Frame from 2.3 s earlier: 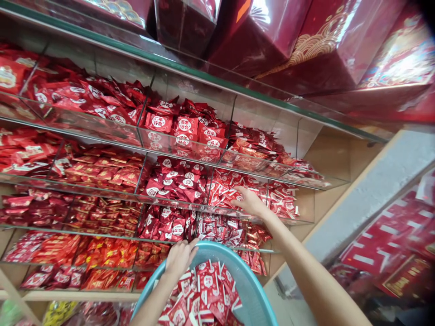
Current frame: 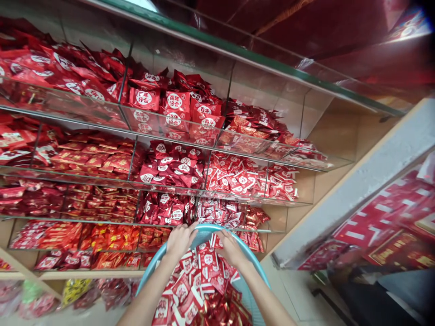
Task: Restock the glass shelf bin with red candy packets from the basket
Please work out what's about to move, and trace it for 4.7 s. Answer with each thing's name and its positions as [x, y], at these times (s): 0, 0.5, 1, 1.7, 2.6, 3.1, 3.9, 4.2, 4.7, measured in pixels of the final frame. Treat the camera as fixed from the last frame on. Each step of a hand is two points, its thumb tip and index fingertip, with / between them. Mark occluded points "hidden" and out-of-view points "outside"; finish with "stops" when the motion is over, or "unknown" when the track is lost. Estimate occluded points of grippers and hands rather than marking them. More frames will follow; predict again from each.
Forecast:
turquoise plastic basket: [204, 281] [207, 282] [208, 283] [207, 282] [207, 274] [206, 269] stops
red and white candy packet: hidden [228, 265] [237, 278] [240, 273] [244, 180] [242, 175] [235, 181] [237, 181] [245, 182]
right hand: [218, 249]/[212, 233] [225, 272]/[221, 251] [238, 289]/[230, 268] [237, 282]/[234, 263] [243, 182]/[245, 172] [242, 177]/[244, 168] [231, 181]/[234, 172] [233, 184]/[232, 173] [244, 186]/[249, 177]

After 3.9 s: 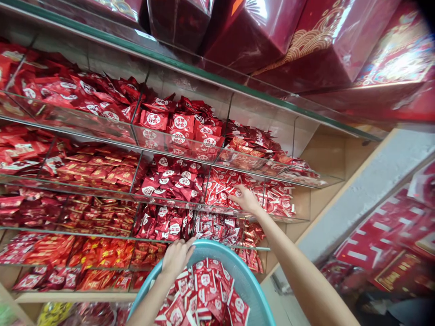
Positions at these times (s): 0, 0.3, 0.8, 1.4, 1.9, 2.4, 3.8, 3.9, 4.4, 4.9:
turquoise plastic basket: [204, 291] [204, 291] [204, 292] [204, 292] [204, 294] [204, 303] stops
red and white candy packet: [235, 196] [236, 196] [244, 198] [241, 193] hidden hidden hidden hidden hidden hidden
right hand: [231, 195]/[234, 187] [232, 199]/[232, 188] [244, 201]/[248, 192] [240, 195]/[247, 190] [231, 203]/[238, 192] [241, 205]/[246, 186] [238, 296]/[237, 272] [237, 296]/[236, 271] [237, 287]/[238, 261] [233, 279]/[235, 255]

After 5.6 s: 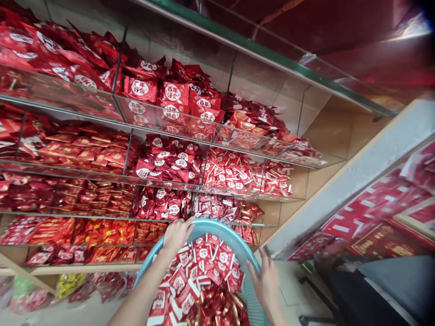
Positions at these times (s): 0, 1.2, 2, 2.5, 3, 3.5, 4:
turquoise plastic basket: [202, 276] [215, 294] [182, 289] [183, 287] [188, 284] [186, 272] [188, 271]
left hand: [194, 224]/[194, 216] [192, 239]/[190, 231] [184, 227]/[171, 235] [180, 225]/[178, 225] [187, 225]/[181, 223] [182, 222]/[181, 222] [182, 222]/[182, 222]
right hand: [250, 258]/[259, 250] [266, 265]/[261, 256] [228, 259]/[227, 246] [229, 256]/[230, 243] [237, 262]/[237, 247] [239, 236]/[236, 227] [216, 182]/[220, 187]

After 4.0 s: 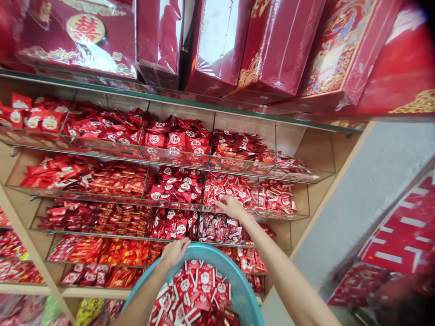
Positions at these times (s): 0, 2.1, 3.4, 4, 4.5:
right hand: [216, 201]/[220, 206] [213, 189]/[218, 183] [216, 190]/[216, 183] [214, 203]/[212, 186] [212, 205]/[212, 192]

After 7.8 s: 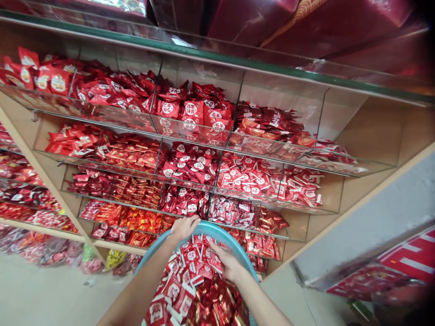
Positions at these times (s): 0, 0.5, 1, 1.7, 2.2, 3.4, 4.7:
turquoise plastic basket: [197, 278] [200, 277] [197, 267] [196, 260] [197, 259] [197, 259] [199, 265]
red and white candy packet: [200, 244] [195, 242] [217, 216] [234, 172] [228, 178] hidden hidden

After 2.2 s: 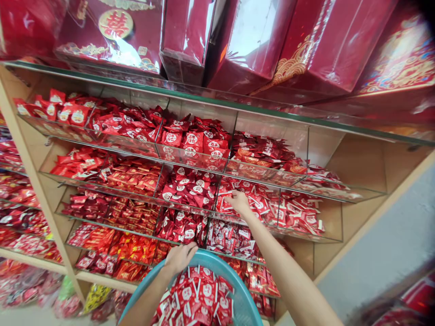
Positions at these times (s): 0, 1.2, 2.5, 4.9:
turquoise plastic basket: [193, 296] [193, 297] [195, 305] [193, 321]
right hand: [225, 197]/[228, 199] [240, 192]/[245, 190] [227, 197]/[234, 194] [207, 296]/[200, 282]

